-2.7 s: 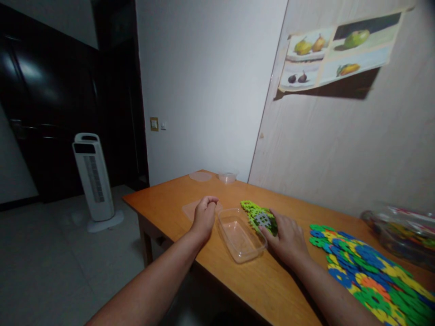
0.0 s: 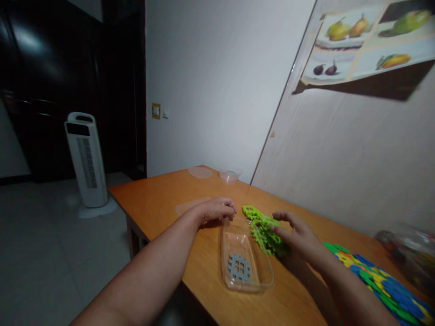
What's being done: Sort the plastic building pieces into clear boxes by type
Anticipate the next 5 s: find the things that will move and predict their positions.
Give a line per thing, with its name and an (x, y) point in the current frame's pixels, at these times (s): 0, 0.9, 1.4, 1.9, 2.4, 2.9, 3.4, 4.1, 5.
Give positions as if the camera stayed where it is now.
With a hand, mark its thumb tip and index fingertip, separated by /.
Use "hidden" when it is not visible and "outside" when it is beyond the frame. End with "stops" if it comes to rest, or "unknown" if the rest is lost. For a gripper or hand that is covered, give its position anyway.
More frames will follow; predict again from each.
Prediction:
green lattice building piece: (271, 225) (235, 249) hidden hidden hidden hidden hidden hidden hidden
green lattice building piece: hidden (267, 230) (237, 252) (237, 252) hidden hidden hidden hidden hidden
green lattice building piece: hidden hidden (284, 237) (269, 227) (238, 258) (238, 258) hidden hidden hidden
green lattice building piece: hidden hidden hidden hidden (284, 239) (266, 231) (247, 268) hidden hidden
right hand: (272, 226)/(272, 219) (272, 237)/(266, 221) (283, 233)/(282, 224) (274, 232)/(271, 220) (287, 243)/(283, 231) (277, 239)/(269, 222) (286, 246)/(279, 234) (281, 230)/(276, 219) (277, 233)/(268, 217)

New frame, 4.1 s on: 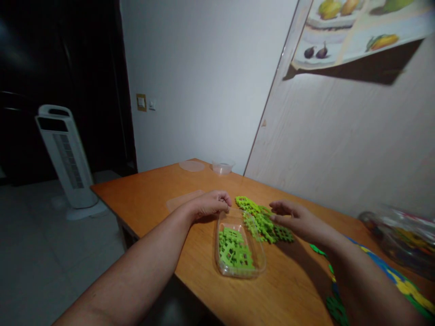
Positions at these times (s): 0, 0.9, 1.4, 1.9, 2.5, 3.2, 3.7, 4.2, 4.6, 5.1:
green lattice building piece: hidden (256, 223) (234, 241) hidden hidden hidden hidden hidden hidden hidden
green lattice building piece: hidden hidden hidden hidden hidden (267, 233) (257, 218) (234, 254) hidden hidden
right hand: (271, 218)/(267, 208) (267, 221)/(259, 206) (261, 223)/(262, 217) (263, 210)/(259, 205) (260, 218)/(262, 217) (275, 241)/(273, 230) (265, 217)/(263, 212) (260, 223)/(264, 225) (255, 230)/(255, 218) (260, 215)/(263, 217)

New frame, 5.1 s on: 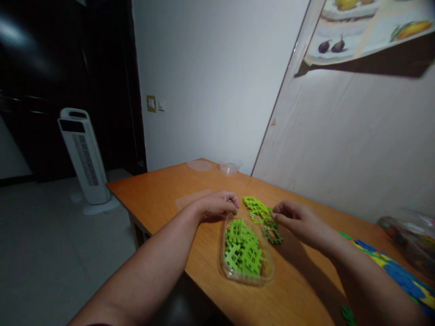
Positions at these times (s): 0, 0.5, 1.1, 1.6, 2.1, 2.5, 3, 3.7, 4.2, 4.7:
green lattice building piece: hidden hidden hidden hidden (265, 209) (252, 232) (252, 232) hidden hidden hidden
green lattice building piece: hidden hidden hidden hidden hidden hidden (264, 209) (263, 236) stops
right hand: (270, 217)/(273, 219) (273, 239)/(277, 233) (277, 214)/(279, 216) (264, 227)/(260, 223) (273, 215)/(271, 212) (264, 217)/(262, 203) (270, 215)/(268, 208) (264, 223)/(259, 215) (261, 227)/(261, 229) (273, 214)/(275, 217)

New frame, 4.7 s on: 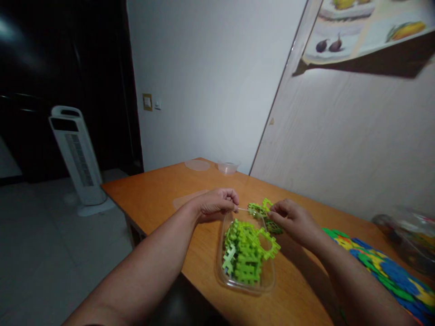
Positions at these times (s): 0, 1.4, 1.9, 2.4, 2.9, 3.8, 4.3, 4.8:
green lattice building piece: (267, 244) (278, 276) (241, 238) hidden hidden hidden hidden hidden
green lattice building piece: hidden hidden hidden hidden (241, 220) (234, 236) stops
right hand: (272, 214)/(273, 217) (291, 291)/(286, 273) (254, 236)/(257, 229) (243, 228)/(232, 222) (250, 214)/(252, 211) (276, 212)/(282, 219) (271, 226)/(279, 228) (266, 212)/(269, 215)

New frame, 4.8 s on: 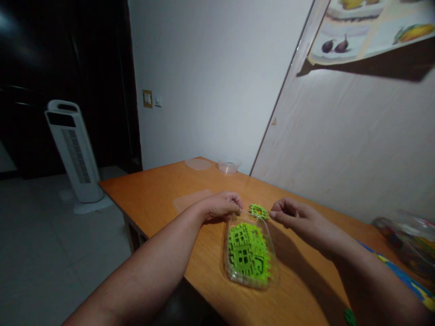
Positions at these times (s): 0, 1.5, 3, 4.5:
clear rectangular plastic box: (250, 254) (250, 262) (250, 264) (248, 257)
right hand: (271, 214)/(273, 217) (272, 209)/(274, 217) (261, 221)/(257, 215) (268, 226)/(265, 219)

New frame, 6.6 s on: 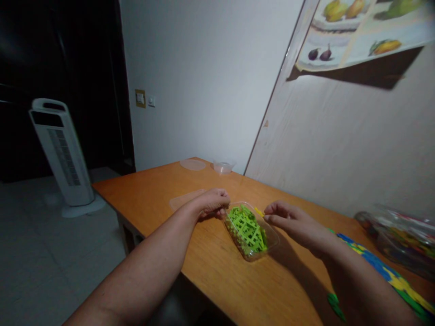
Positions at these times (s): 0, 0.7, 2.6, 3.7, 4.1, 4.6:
clear rectangular plastic box: (249, 231) (256, 235) (266, 233) stops
yellow lattice building piece: (260, 213) (276, 234) (278, 226) hidden hidden hidden
left hand: (229, 207)/(229, 204) (237, 213)/(235, 212) (248, 221)/(252, 219) (249, 220)/(252, 222) (249, 220)/(251, 215) (249, 216)/(250, 217)
right hand: (266, 217)/(267, 219) (283, 226)/(280, 229) unknown

